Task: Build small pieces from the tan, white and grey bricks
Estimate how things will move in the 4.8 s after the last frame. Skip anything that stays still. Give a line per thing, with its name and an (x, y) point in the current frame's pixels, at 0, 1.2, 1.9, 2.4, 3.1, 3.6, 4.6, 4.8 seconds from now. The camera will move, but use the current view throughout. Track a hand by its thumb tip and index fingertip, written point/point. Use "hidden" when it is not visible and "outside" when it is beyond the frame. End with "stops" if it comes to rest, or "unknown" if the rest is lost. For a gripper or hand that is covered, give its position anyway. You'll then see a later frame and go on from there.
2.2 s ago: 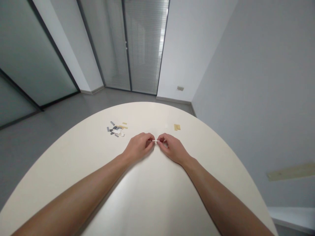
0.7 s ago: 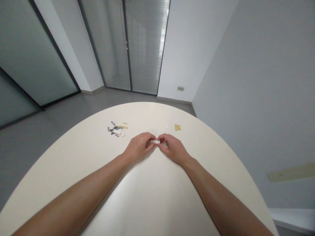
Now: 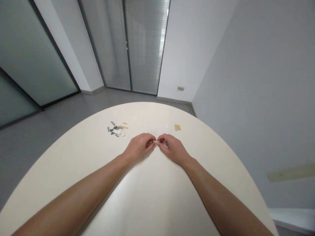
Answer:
short tan brick: hidden (156, 143) (156, 143) (156, 143) (156, 143) (160, 138) (169, 123) (171, 121)
right hand: (158, 143)/(159, 142) (160, 144)/(158, 144) (160, 144)/(157, 142) (159, 144)/(157, 144) (159, 144)/(157, 143) (164, 139)/(163, 139) (173, 123)/(171, 122) (173, 124)/(171, 122)

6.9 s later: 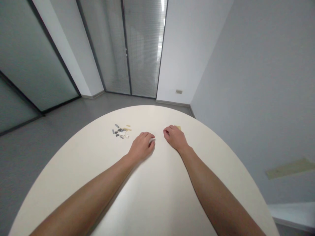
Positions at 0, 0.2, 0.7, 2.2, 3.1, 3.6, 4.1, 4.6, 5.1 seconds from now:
long tan brick piece: (127, 129) (127, 129) hidden (158, 140) stops
left hand: (153, 141)/(154, 139) (149, 139)/(148, 134) (146, 138)/(138, 131) (153, 141)/(155, 140) stops
right hand: (165, 132)/(164, 133) (165, 132)/(164, 132) (164, 141)/(164, 135) (163, 140)/(163, 140) stops

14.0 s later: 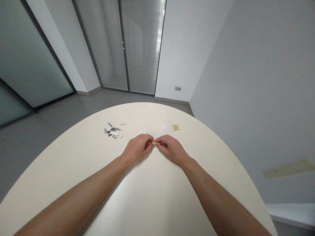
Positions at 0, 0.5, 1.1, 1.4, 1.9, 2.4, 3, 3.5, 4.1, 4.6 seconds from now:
long tan brick piece: (155, 143) (155, 143) (155, 142) (155, 143) (155, 141) (154, 140) (154, 139) stops
left hand: (152, 143)/(153, 143) (152, 144)/(153, 143) (151, 144)/(153, 143) (151, 144)/(153, 143) (152, 143)/(152, 143) (151, 141)/(151, 141) (150, 141)/(152, 139) (149, 139)/(150, 137) stops
right hand: (158, 145)/(154, 144) (158, 145)/(154, 144) (158, 145)/(155, 145) (158, 144)/(155, 145) (157, 143)/(157, 144) (157, 142)/(156, 141) (158, 140)/(156, 139) stops

